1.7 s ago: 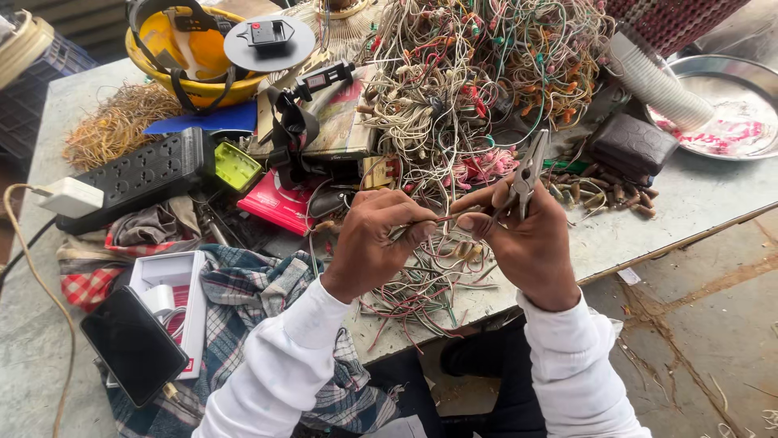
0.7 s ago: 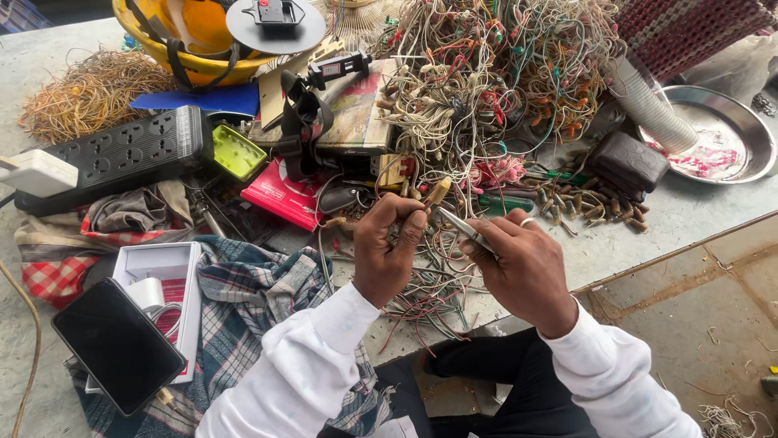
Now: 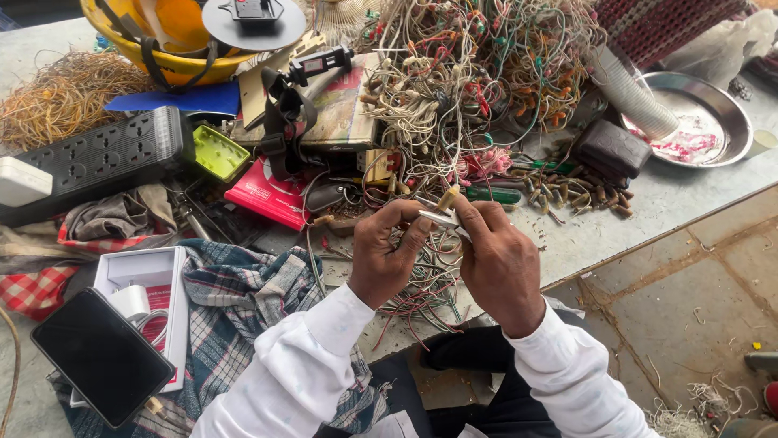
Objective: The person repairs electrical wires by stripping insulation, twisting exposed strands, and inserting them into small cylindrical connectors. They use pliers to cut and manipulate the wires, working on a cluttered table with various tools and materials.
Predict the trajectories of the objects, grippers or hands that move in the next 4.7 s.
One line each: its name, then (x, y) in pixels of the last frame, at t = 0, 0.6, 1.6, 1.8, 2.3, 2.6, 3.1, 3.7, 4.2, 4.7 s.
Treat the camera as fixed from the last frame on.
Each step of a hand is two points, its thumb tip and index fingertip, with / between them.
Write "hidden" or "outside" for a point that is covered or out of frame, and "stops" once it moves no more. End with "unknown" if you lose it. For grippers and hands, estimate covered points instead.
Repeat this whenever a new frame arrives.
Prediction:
metal needle-nose pliers: (445, 219) (469, 231) (524, 233) (523, 228) (538, 228) (587, 189) (544, 210) (535, 199) (503, 201) (462, 195)
grey wire with yellowish connectors: (440, 204) (459, 230) (497, 243) (496, 239) (467, 205) (486, 225) (488, 235) (402, 179) (419, 193) (443, 213)
left hand: (428, 221)/(429, 218) (451, 237)/(448, 230) (493, 248)/(486, 248) (488, 244)/(481, 244) (455, 215)/(448, 216) (475, 232)/(471, 226) (471, 238)/(474, 224) (403, 177)/(409, 165) (421, 195)/(421, 180) (436, 220)/(444, 205)
right hand: (463, 235)/(454, 194) (463, 238)/(468, 230) (487, 264)/(524, 271) (494, 263)/(521, 266) (533, 239)/(521, 250) (580, 201)/(558, 206) (515, 242)/(516, 238) (497, 224)/(494, 215) (481, 225)/(477, 212) (441, 231)/(441, 207)

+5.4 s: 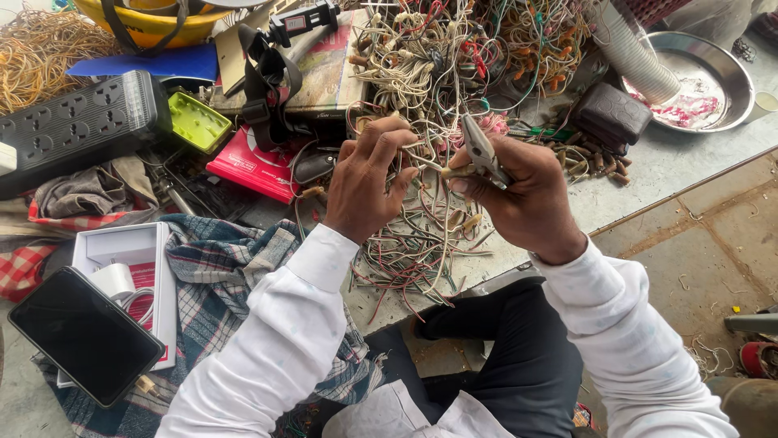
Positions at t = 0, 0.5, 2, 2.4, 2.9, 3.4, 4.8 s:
metal needle-nose pliers: (481, 153) outside (499, 150) (484, 152) (483, 141) (466, 137) (439, 175)
grey wire with yellowish connectors: (435, 168) (501, 56) (458, 181) (445, 173) (448, 171) (443, 180) (403, 137)
left hand: (412, 171)/(411, 138) (404, 165)/(380, 101) (433, 185)/(437, 176) (446, 198)/(442, 182) (443, 188)/(442, 180) (436, 183)/(433, 176) (393, 152)/(394, 158)
right hand: (454, 181)/(458, 165) (557, 42)/(561, 15) (460, 190)/(461, 169) (446, 182)/(456, 164) (451, 180)/(457, 161) (449, 184)/(447, 175) (443, 189)/(439, 165)

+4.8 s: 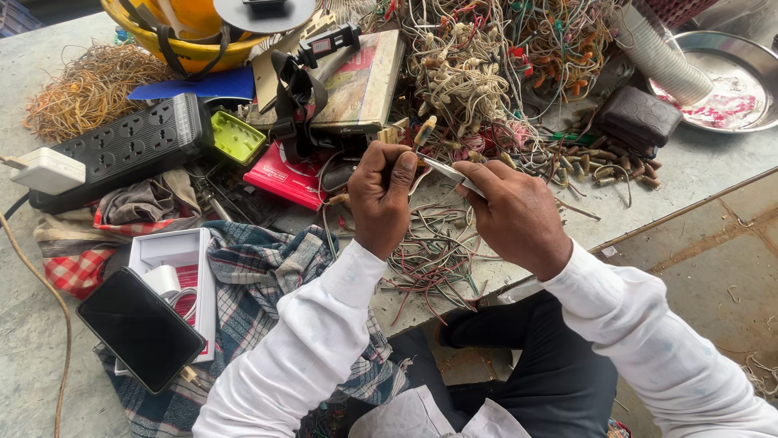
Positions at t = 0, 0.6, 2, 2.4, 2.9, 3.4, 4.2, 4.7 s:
metal needle-nose pliers: (455, 175) (457, 179) (479, 186) (515, 180) (515, 169) (499, 182) (498, 136) (533, 163)
grey wire with yellowish connectors: (421, 141) (457, 167) (456, 207) (462, 233) hidden hidden hidden hidden
grey wire with yellowish connectors: hidden hidden hidden hidden hidden (412, 206) (469, 205) (458, 213)
left hand: (411, 154)/(412, 161) (449, 178)/(444, 175) (451, 207)/(443, 211) (453, 238)/(451, 231) (421, 184)/(420, 179) (409, 212)/(405, 201) (457, 194)/(440, 173) (479, 245)/(460, 217)
right hand: (459, 189)/(455, 166) (458, 189)/(463, 157) (469, 207)/(487, 235) (518, 199)/(503, 205) (516, 193)/(498, 200) (499, 205)/(484, 208) (455, 187)/(474, 175) (468, 217)/(496, 193)

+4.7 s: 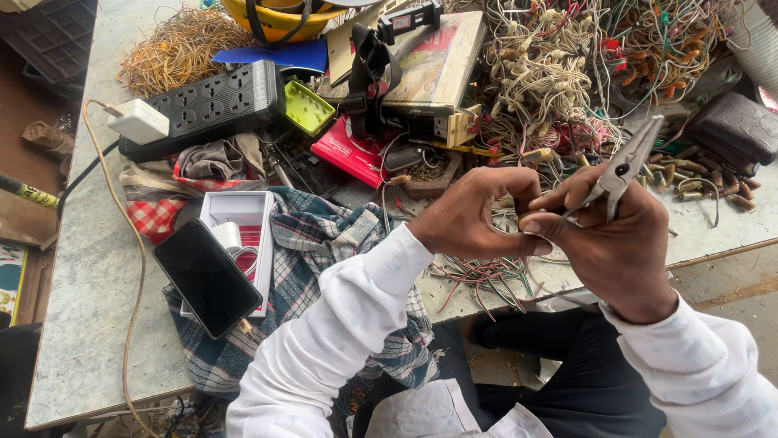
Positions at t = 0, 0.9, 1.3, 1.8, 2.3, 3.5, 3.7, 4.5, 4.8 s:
metal needle-nose pliers: (620, 174) (649, 156) (607, 145) (533, 182) (535, 175) (537, 199) (537, 212) (533, 178) (537, 180)
grey wire with yellowish connectors: (525, 217) (541, 199) (528, 162) (502, 140) (531, 160) (521, 210) (522, 222) (499, 240) hidden
left hand: (544, 252)/(527, 221) (530, 211)/(534, 199) (514, 178)/(513, 176) (496, 159)/(494, 151) (512, 176)/(517, 166) (522, 204)/(517, 201) (520, 210)/(513, 208) (494, 241)/(475, 229) (487, 243)/(486, 229)
right hand: (535, 222)/(571, 201) (560, 193)/(596, 186) (569, 170)/(570, 171) (532, 207)/(550, 210) (544, 193)/(552, 161) (520, 219)/(521, 249) (517, 230)/(525, 259) (521, 202)/(525, 191) (525, 209)/(541, 186)

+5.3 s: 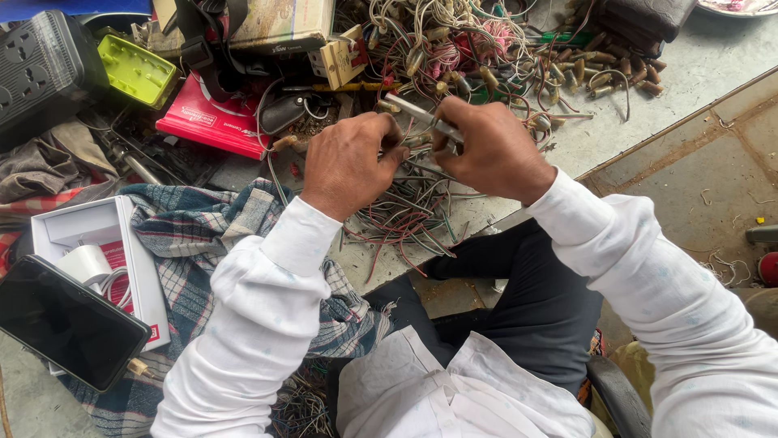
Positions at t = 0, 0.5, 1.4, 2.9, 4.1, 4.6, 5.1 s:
metal needle-nose pliers: (427, 117) (422, 104) (415, 116) (628, 27) (564, 210) (538, 186) (556, 187)
left hand: (407, 151)/(393, 140) (392, 140)/(394, 134) (394, 138)/(404, 128) (438, 162)/(428, 152) (384, 176)/(395, 170) (380, 143)/(388, 139) (372, 137)/(380, 134)
right hand: (434, 154)/(444, 131) (428, 139)/(433, 108) (422, 139)/(414, 115) (597, 58)/(605, 47) (546, 233)/(543, 215) (528, 198)/(544, 180) (546, 199)/(563, 192)

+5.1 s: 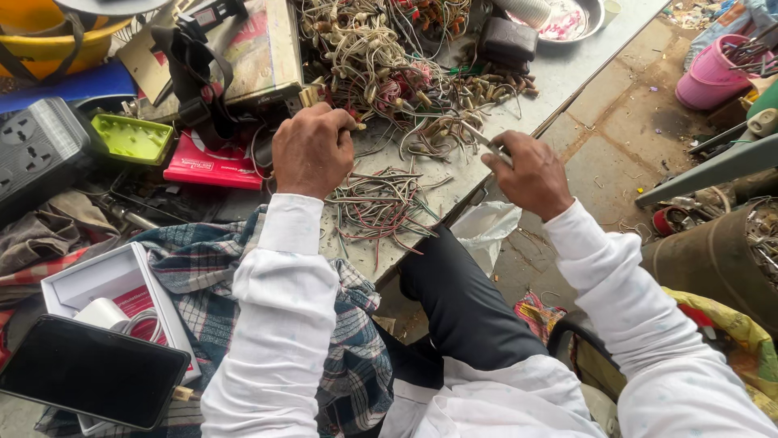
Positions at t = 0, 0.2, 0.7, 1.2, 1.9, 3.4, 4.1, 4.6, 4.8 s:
metal needle-nose pliers: (491, 145) (479, 166) (455, 129) (452, 125) (462, 130) stops
grey wire strand with connector cluster: hidden hidden hidden hidden (450, 91) (413, 80) (396, 88) (482, 38) outside
short grey wire with connector: hidden hidden hidden hidden hidden hidden hidden (300, 58) (274, 56)
left hand: (344, 131)/(349, 128) (345, 120)/(350, 117) (353, 127)/(357, 119) (356, 128)/(363, 120) outside (399, 82)/(396, 84) (401, 83)/(397, 57) (312, 49)/(334, 53) (271, 41)/(283, 36)
right hand: (486, 157)/(497, 150) (473, 173)/(487, 162) (450, 136)/(471, 123) (457, 115)/(467, 108) (456, 85)/(458, 81) (425, 77)/(421, 70) (425, 106)/(411, 102) (494, 17)/(498, 14) outside

